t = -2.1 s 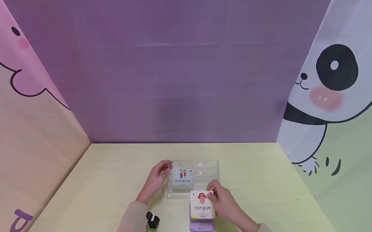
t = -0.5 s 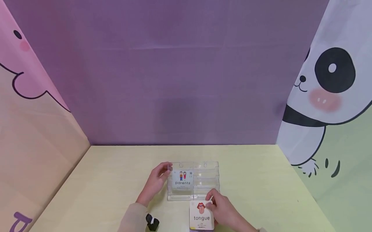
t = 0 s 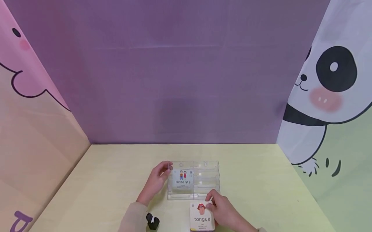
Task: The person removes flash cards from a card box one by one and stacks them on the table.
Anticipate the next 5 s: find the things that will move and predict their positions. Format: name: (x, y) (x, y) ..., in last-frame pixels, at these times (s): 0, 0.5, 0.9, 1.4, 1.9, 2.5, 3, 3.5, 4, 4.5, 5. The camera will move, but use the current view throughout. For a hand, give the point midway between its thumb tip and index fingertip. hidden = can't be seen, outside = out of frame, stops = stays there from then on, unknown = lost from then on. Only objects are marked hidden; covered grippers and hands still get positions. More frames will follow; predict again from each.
right hand: (200, 202) (199, 203) (200, 204) (200, 204) (199, 204) (201, 205) (200, 199) (197, 190) (193, 184) (190, 177) (187, 172)

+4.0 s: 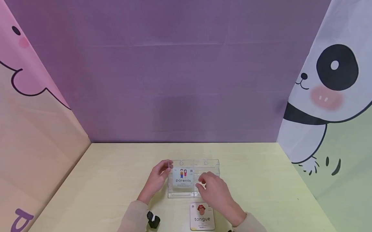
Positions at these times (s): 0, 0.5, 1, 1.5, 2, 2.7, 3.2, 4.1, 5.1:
parents flash card: (183, 179) (183, 179) (183, 179) (183, 179) (183, 179) (184, 179) (184, 175) (185, 175) (192, 177)
right hand: (193, 183) (190, 176) (187, 170) (185, 168) (184, 169) (184, 171) (183, 168) (186, 165) (192, 166)

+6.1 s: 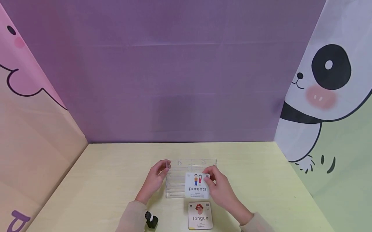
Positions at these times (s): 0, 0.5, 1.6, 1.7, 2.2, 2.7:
parents flash card: (197, 186) (200, 193) (202, 211) (202, 211) (201, 214) (201, 215)
right hand: (199, 175) (200, 181) (200, 197) (200, 198) (199, 199) (199, 201)

